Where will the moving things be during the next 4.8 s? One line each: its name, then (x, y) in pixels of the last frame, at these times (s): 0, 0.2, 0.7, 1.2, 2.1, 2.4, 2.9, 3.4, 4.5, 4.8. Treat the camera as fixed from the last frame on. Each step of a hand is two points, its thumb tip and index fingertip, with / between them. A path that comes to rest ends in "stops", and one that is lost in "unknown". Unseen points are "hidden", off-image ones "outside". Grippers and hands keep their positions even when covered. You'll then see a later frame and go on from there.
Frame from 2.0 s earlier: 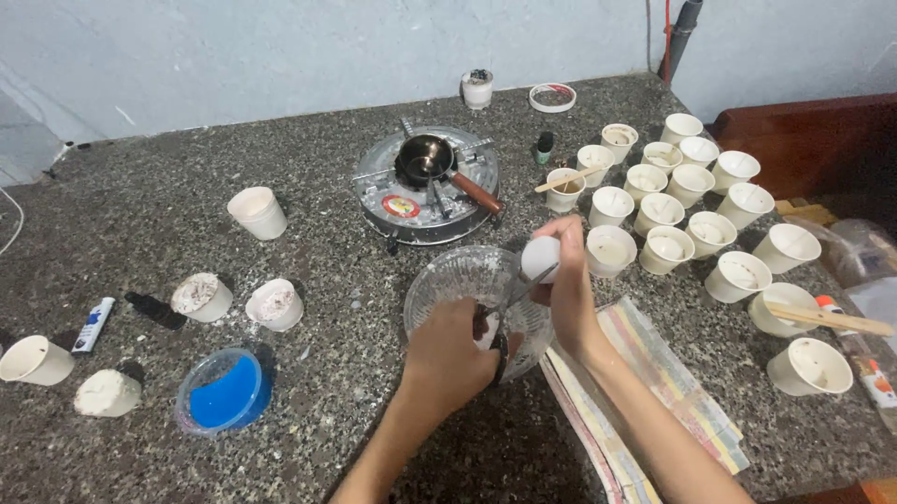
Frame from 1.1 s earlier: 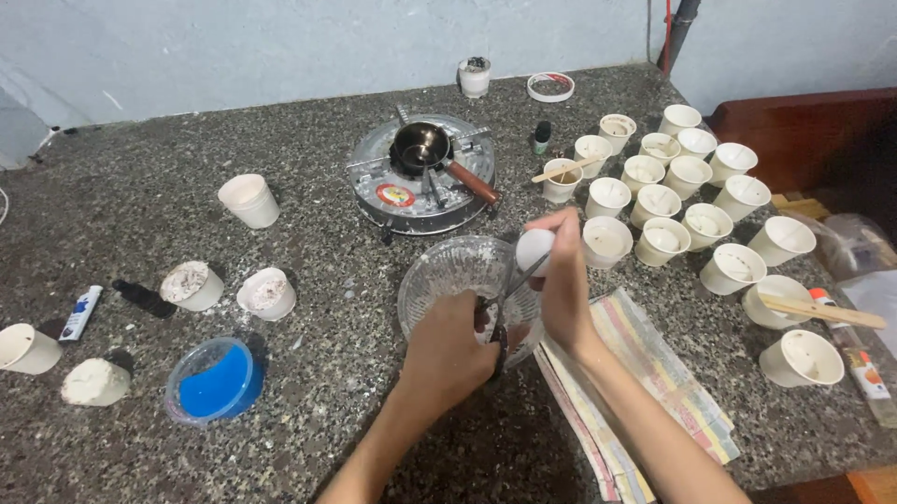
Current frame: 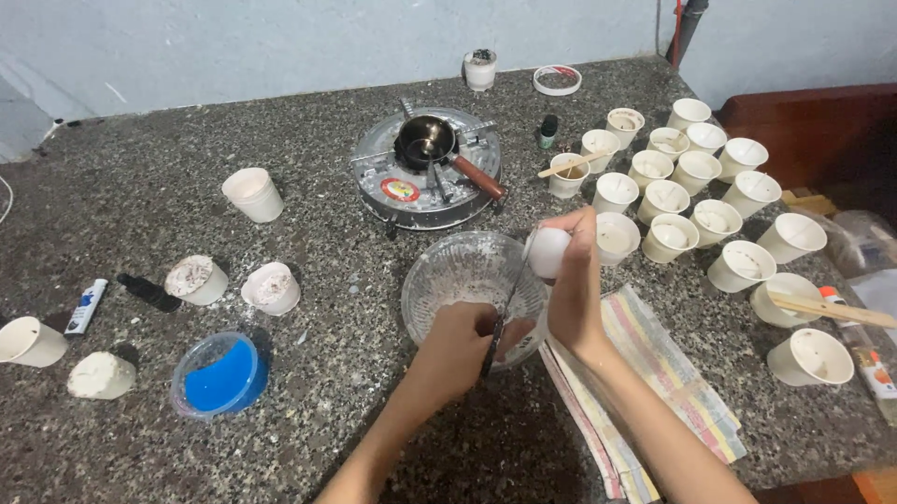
black-handled scissors: (506, 307) (510, 302) (508, 304) (507, 305) (492, 281) (499, 281) (509, 295) (501, 292) stops
left hand: (500, 327)/(494, 346) (531, 324)/(499, 349) (494, 341)/(488, 325) (498, 328)/(493, 331) (510, 310)/(502, 305) (513, 310)/(502, 299) (505, 332)/(488, 319) (499, 317)/(487, 323) (492, 318)/(480, 311) (494, 327)/(482, 318)
right hand: (583, 229)/(543, 229) (586, 224)/(549, 222) (577, 231)/(539, 238) (574, 241)/(541, 238) (565, 214)/(527, 224) (577, 210)/(540, 216) (568, 227)/(545, 227) (574, 211)/(545, 228) stops

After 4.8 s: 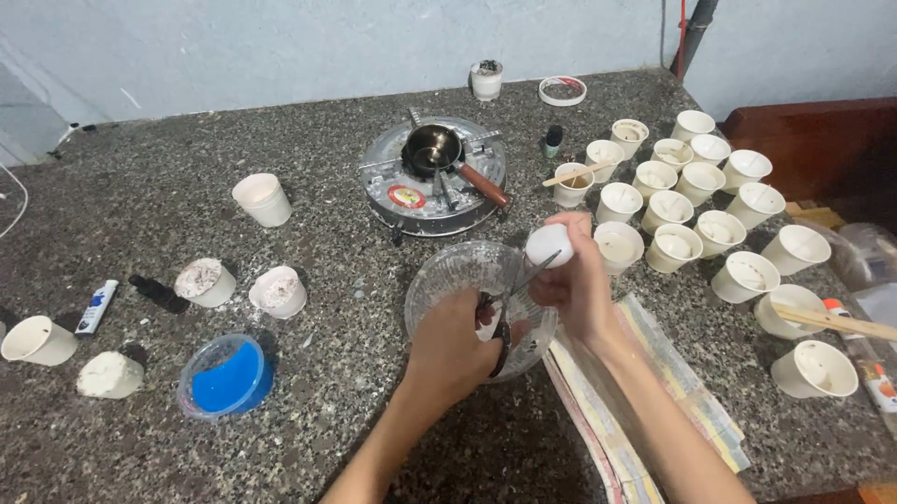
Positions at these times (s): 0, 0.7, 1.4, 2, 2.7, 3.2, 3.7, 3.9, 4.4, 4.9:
black-handled scissors: (506, 295) (505, 298) (507, 306) (512, 315) (512, 311) (514, 321) (510, 305) (511, 306) (514, 313) (512, 316)
round white wax piece: (548, 245) (554, 251) (537, 267) (555, 259) (544, 270) (547, 268) (552, 256) (547, 259) stops
left hand: (499, 332)/(487, 323) (485, 329)/(478, 334) (498, 339)/(495, 329) (534, 319)/(507, 355) (498, 344)/(493, 341) (542, 332)/(513, 373) (505, 338)/(498, 328) (508, 343)/(484, 305) (501, 350)/(491, 324) (511, 340)/(501, 353)
right hand: (575, 221)/(553, 221) (587, 222)/(555, 223) (561, 244)/(547, 235) (576, 249)/(564, 230) (571, 248)/(548, 246) (565, 273)/(562, 246) (584, 224)/(551, 228) (575, 226)/(542, 236) (571, 238)/(541, 239) (576, 243)/(546, 238)

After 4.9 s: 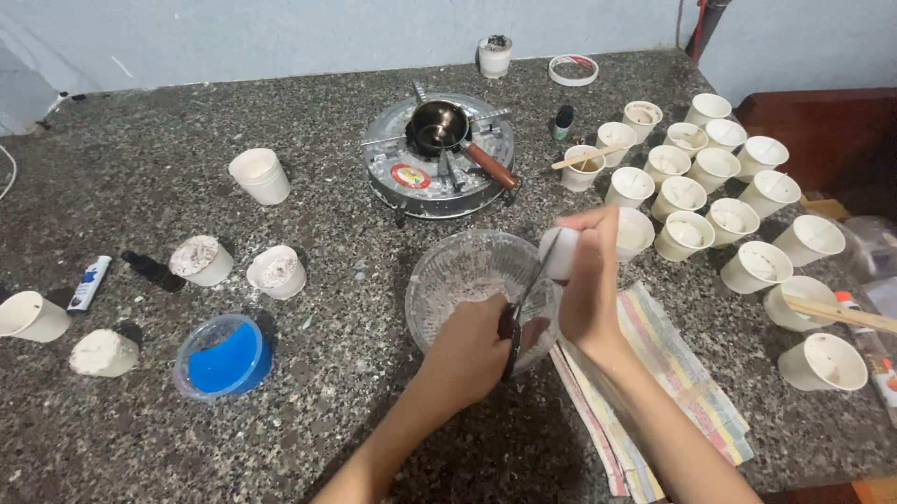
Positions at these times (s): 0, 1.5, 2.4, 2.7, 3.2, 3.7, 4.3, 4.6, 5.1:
black-handled scissors: (519, 304) (521, 302) (515, 297) (510, 282) (499, 357) (468, 245) (491, 162) (513, 168) (503, 177)
round white wax piece: (559, 252) (555, 260) (555, 249) (550, 241) (534, 236) (543, 184) (541, 110) (577, 90) (552, 110)
clear plastic bowl: (482, 301) (478, 301) (500, 316) (501, 317) (498, 317) (494, 257) stops
left hand: (517, 328)/(506, 341) (504, 338)/(501, 317) (555, 311)/(532, 351) (541, 302)/(516, 311) (516, 365)/(483, 355) (485, 260)/(452, 257) (534, 187)/(476, 196) (542, 196)/(488, 186) (510, 208)/(465, 177)
right hand: (589, 229)/(556, 224) (591, 237)/(557, 234) (586, 221)/(557, 221) (580, 202)/(535, 219) (532, 223)/(540, 225) (553, 176)/(552, 167) (542, 107)/(521, 89) (617, 63)/(569, 82) (571, 81)/(547, 82)

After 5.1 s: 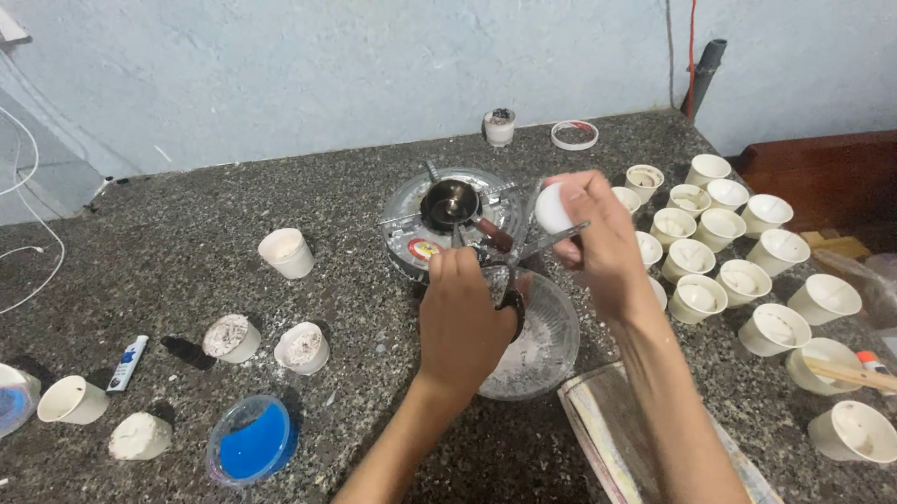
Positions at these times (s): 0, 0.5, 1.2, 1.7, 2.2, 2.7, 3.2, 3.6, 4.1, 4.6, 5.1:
round white wax piece: (555, 209) (563, 207) (562, 208) (562, 202) (550, 207) (542, 213) (557, 211) (549, 218) (562, 217) (553, 218) (525, 219)
left hand: (521, 288)/(477, 261) (529, 290)/(491, 316) (496, 307)/(485, 299) (500, 298)/(475, 288) (521, 286)/(476, 281) (499, 304)/(480, 290) (530, 286)/(491, 307) (512, 310)/(489, 289) (520, 305)/(495, 322) (503, 292)/(482, 304) (490, 301)/(470, 288)
right hand: (570, 186)/(548, 182) (580, 180)/(555, 178) (572, 183)/(559, 197) (565, 193)/(558, 179) (564, 190)/(539, 188) (555, 194)/(535, 193) (570, 180)/(539, 185) (582, 189)/(562, 202) (582, 179)/(575, 199) (560, 197)/(547, 198) (532, 193)/(497, 203)

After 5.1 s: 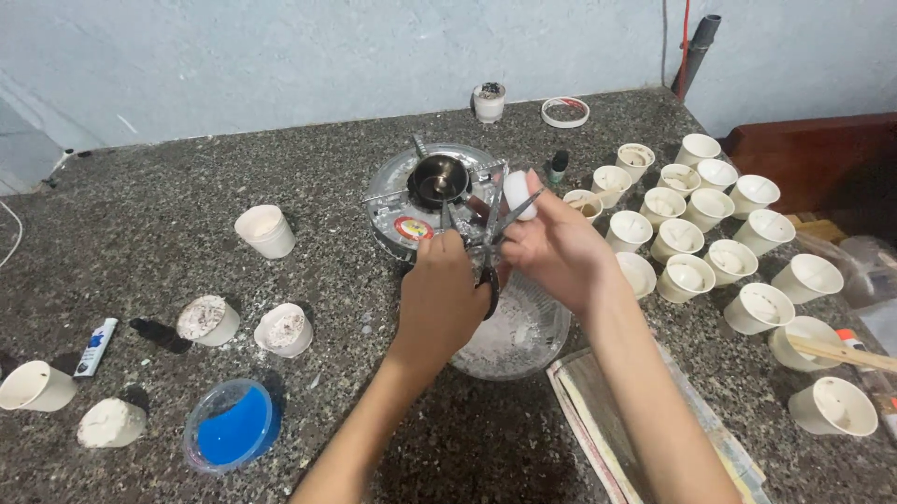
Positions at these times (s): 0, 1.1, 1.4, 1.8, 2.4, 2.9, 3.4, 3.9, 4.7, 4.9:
round white wax piece: (520, 195) (533, 187) (536, 188) (526, 194) (532, 193) (533, 197) (556, 201) (531, 190) (546, 198) (547, 197)
left hand: (481, 282)/(461, 268) (502, 264)/(464, 267) (513, 274)/(471, 294) (485, 285)/(462, 270) (510, 276)/(466, 297) (485, 288)/(467, 275) (511, 287)/(471, 309) (485, 281)/(461, 275) (505, 287)/(480, 306) (496, 289)/(473, 275)
right hand: (528, 168)/(491, 178) (545, 168)/(543, 184) (541, 167)/(543, 177) (541, 176)/(539, 186) (535, 165)/(526, 174) (545, 168)/(541, 174) (563, 163)/(557, 175) (542, 171)/(536, 175) (564, 159)/(550, 172) (575, 165)/(559, 174)

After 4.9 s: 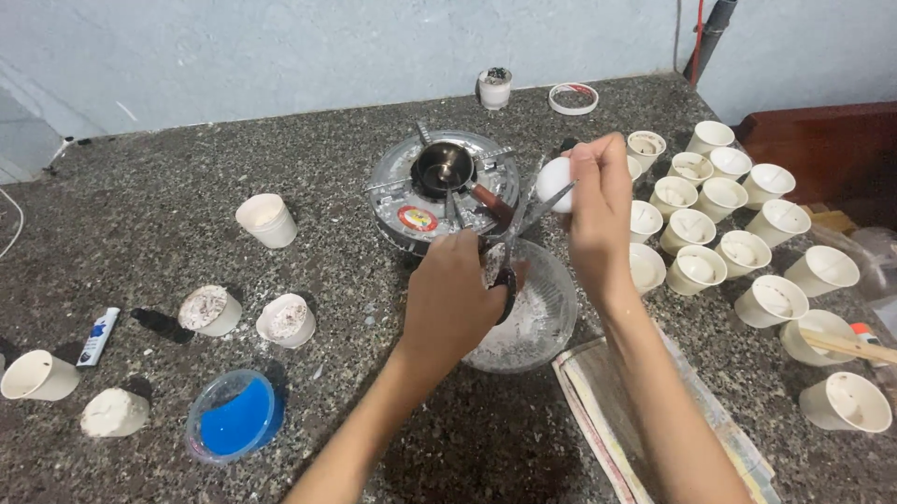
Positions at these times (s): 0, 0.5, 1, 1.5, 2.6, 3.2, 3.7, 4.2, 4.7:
round white wax piece: (556, 185) (557, 187) (551, 188) (560, 187) (544, 193) (563, 196) (548, 201) (553, 192) (553, 199)
left hand: (502, 280)/(479, 266) (501, 287)/(483, 299) (500, 284)/(481, 276) (527, 265)/(482, 301) (495, 286)/(469, 261) (504, 284)/(491, 292) (491, 297)/(467, 266) (515, 283)/(484, 302) (494, 294)/(474, 269)
right hand: (587, 152)/(570, 161) (588, 147)/(575, 160) (586, 157)/(572, 169) (593, 147)/(580, 158) (539, 144)/(545, 210) (563, 156)/(543, 175) (570, 145)/(534, 200) (576, 142)/(539, 175) (559, 150)/(534, 198)

